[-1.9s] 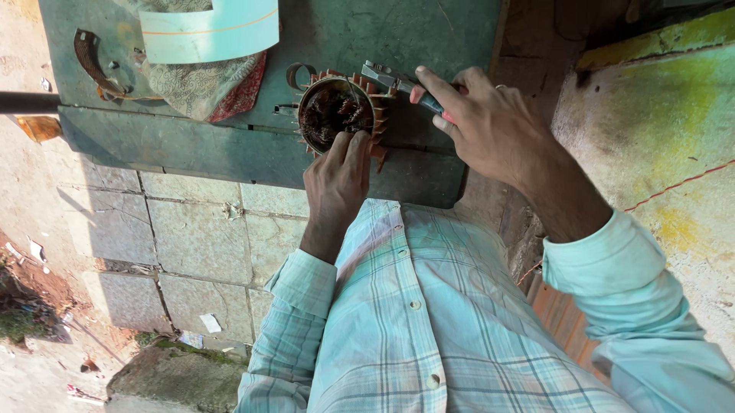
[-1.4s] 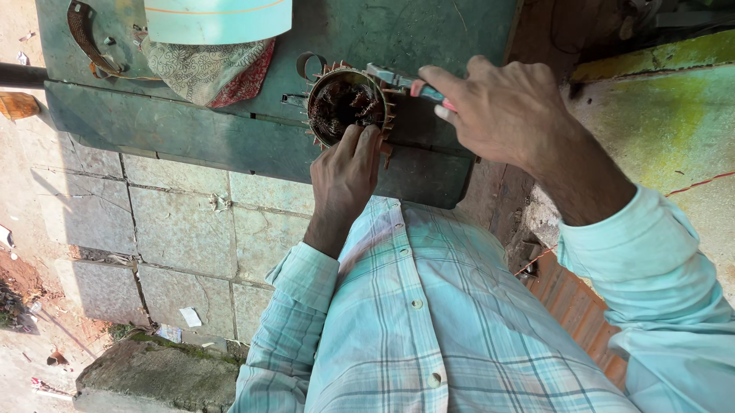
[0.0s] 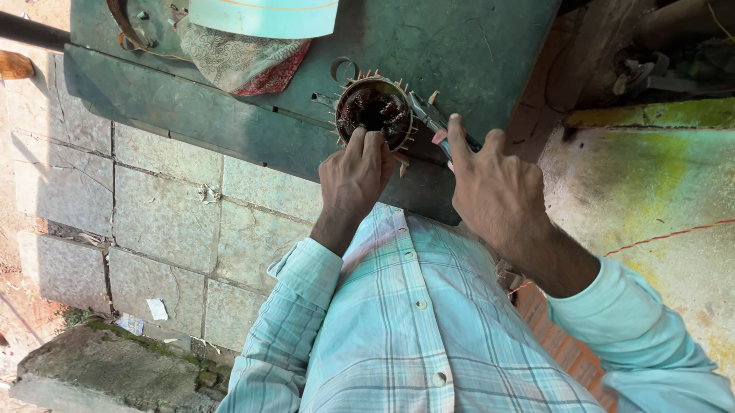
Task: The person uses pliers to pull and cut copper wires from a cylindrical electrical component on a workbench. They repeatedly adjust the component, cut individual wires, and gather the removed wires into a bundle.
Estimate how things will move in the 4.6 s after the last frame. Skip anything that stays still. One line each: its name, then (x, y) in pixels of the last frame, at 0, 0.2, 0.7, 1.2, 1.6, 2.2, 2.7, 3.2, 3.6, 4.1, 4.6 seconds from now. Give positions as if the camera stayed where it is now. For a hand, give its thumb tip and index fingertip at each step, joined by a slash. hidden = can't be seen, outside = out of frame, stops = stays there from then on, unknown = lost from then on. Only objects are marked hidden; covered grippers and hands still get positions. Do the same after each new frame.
finned motor stator with copper windings: (374, 115) (368, 108) (386, 96) (394, 103) (391, 102) (402, 108) (384, 111) stops
pliers with red and black handles: (442, 127) (436, 128) (470, 101) (467, 122) (477, 121) (489, 131) (466, 154) (456, 159) (449, 171) (445, 173) (464, 160)
left hand: (385, 145)/(375, 148) (401, 151)/(376, 149) (414, 133)/(401, 127) (412, 144)/(399, 135) (420, 145)/(414, 135) (412, 161)/(422, 133) (401, 173)/(402, 141) (404, 170)/(390, 156) (409, 171)/(389, 159) (408, 172)/(390, 159) (403, 181)/(389, 166)
right hand: (454, 166)/(461, 115) (461, 176)/(467, 127) (491, 136)/(495, 83) (487, 164)/(492, 110) (494, 161)/(496, 105) (506, 175)/(502, 124) (478, 200)/(489, 146) (456, 191)/(489, 164) (452, 214)/(481, 183) (443, 218)/(474, 195) (499, 205)/(505, 154)

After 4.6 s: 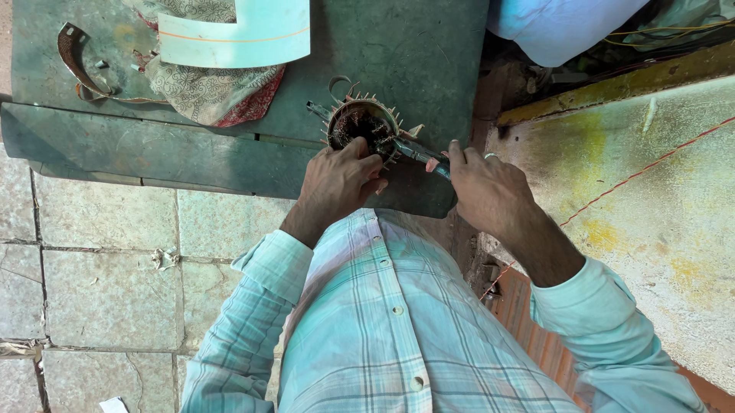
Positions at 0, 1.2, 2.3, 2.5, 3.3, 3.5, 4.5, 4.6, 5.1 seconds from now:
pliers with red and black handles: (432, 159) (428, 167) (441, 163) (441, 162) (438, 166) (437, 165) (443, 184) (464, 191) (430, 204)
left hand: (384, 186)/(370, 176) (392, 187)/(367, 179) (396, 188)/(376, 185) (397, 188)/(377, 184) (398, 186)/(377, 185) (398, 186)/(377, 186) (383, 195)/(370, 199) (383, 201)/(370, 203) (340, 151)/(344, 149)
right hand: (469, 189)/(462, 148) (461, 197)/(460, 153) (466, 190)/(470, 149) (468, 189)/(472, 149) (465, 200)/(464, 155) (468, 202)/(463, 155) (467, 212)/(451, 176) (473, 221)/(465, 188) (445, 231)/(436, 191)

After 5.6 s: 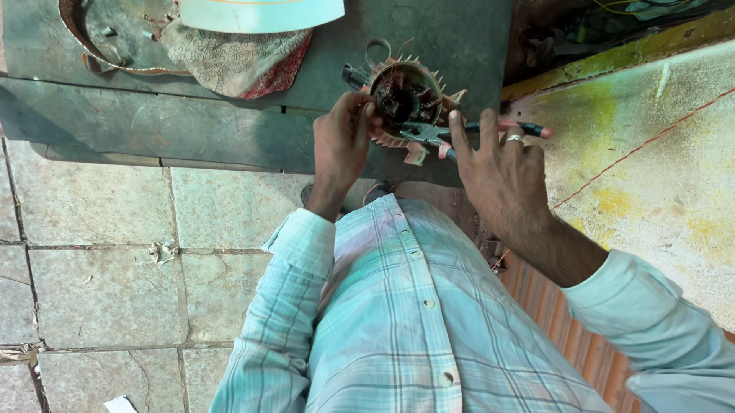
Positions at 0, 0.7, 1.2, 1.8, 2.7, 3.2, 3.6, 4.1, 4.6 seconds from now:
finned motor stator with copper windings: (405, 98) (393, 105) (416, 86) (425, 78) (431, 95) (432, 88) (421, 91) (424, 93) (421, 99)
pliers with red and black handles: (450, 135) (433, 143) (478, 191) (497, 163) (489, 180) (435, 169) (425, 143) (428, 139) (421, 145)
left hand: (370, 104)/(372, 100) (366, 114)/(368, 109) (387, 126)/(392, 120) (423, 114)/(405, 114) (425, 111)/(417, 106) (422, 103)/(422, 97) (416, 108)/(422, 98) (419, 105)/(420, 101) (416, 115)/(424, 111)
right hand: (481, 154)/(461, 114) (476, 160)/(458, 112) (474, 217)/(468, 197) (471, 204)/(476, 169) (462, 210)/(471, 191) (430, 191)/(413, 195) (430, 163)/(417, 168) (432, 161)/(417, 169) (426, 165)/(416, 177)

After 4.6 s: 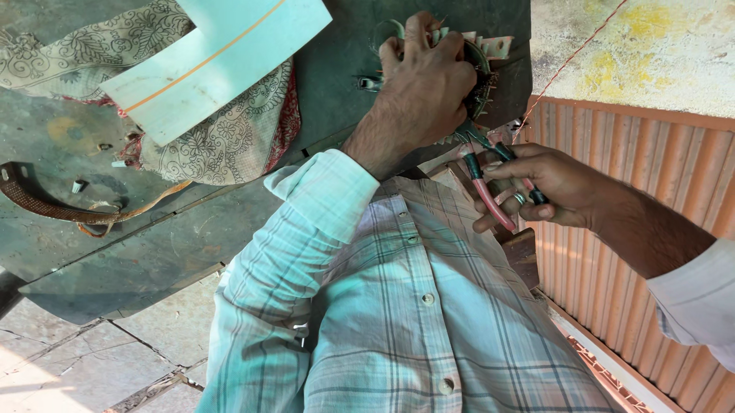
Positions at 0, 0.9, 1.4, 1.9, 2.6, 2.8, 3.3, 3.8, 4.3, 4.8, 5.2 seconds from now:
finned motor stator with copper windings: (450, 78) (444, 86) (492, 84) (492, 84) (492, 84) (492, 84) (492, 84) (471, 91) (492, 94) (559, 110) (534, 119)
pliers with red and black handles: (487, 156) (509, 185) (612, 123) (604, 107) (552, 27) (537, 8) stops
left hand: (453, 103)/(459, 92) (478, 85)/(469, 71) outside outside (442, 128)/(424, 104) (428, 179)/(407, 160) (406, 109)/(397, 65) (383, 110)/(386, 87) (423, 165)/(417, 118) (530, 163)/(542, 121) (507, 159)/(516, 121)
right hand: (494, 166)/(482, 177) (518, 207)/(496, 201) (604, 156)/(575, 150) (601, 134)/(572, 129) (559, 65)/(550, 28) (542, 57)/(551, 1) (521, 152)/(530, 103) (510, 149)/(514, 116) (576, 101)/(560, 66) (568, 97)/(554, 92) (650, 50)/(637, 52)

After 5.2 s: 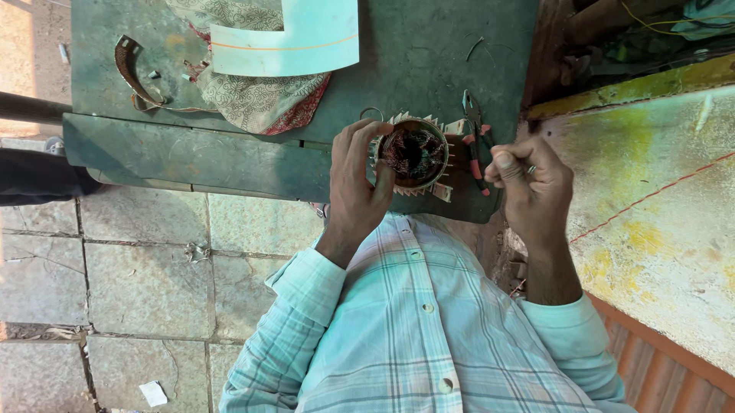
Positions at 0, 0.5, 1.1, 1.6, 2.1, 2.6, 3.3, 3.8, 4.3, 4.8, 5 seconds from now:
left hand: (381, 164)/(384, 127) (363, 154)/(364, 115) (383, 148)/(385, 126) (389, 152)/(390, 123) (390, 154)/(392, 124) (383, 148)/(386, 121) (378, 173)/(369, 118) (402, 186)/(385, 119) (403, 189)/(389, 122) (404, 187)/(388, 116) (405, 185)/(390, 114)
right hand: (500, 150)/(499, 155) (478, 176)/(486, 158) (493, 164)/(488, 167) (490, 158)/(483, 161) (503, 160)/(491, 162) (513, 160)/(501, 162) (445, 188)/(449, 164) (415, 203)/(424, 157) (398, 220)/(416, 172) (455, 156)/(475, 126) (444, 158)/(461, 99)

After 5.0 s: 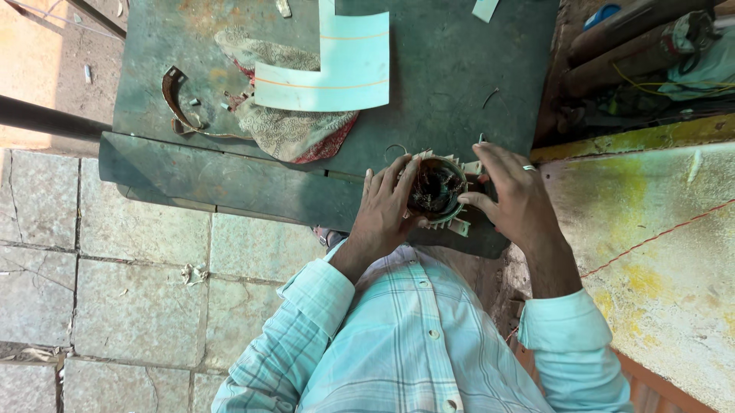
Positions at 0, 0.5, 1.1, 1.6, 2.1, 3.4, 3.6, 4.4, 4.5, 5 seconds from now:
left hand: (422, 221)/(415, 156) (423, 224)/(417, 158) (428, 229)/(420, 159) (429, 229)/(420, 161) (432, 231)/(422, 164) (433, 234)/(418, 168) stops
right hand: (461, 199)/(479, 148) (445, 194)/(456, 143) (452, 189)/(457, 149) (450, 200)/(456, 149) (451, 189)/(461, 147) (508, 232)/(519, 198) (486, 237)/(495, 213) (500, 189)/(499, 181) (479, 207)/(475, 201) (463, 216)/(461, 203)

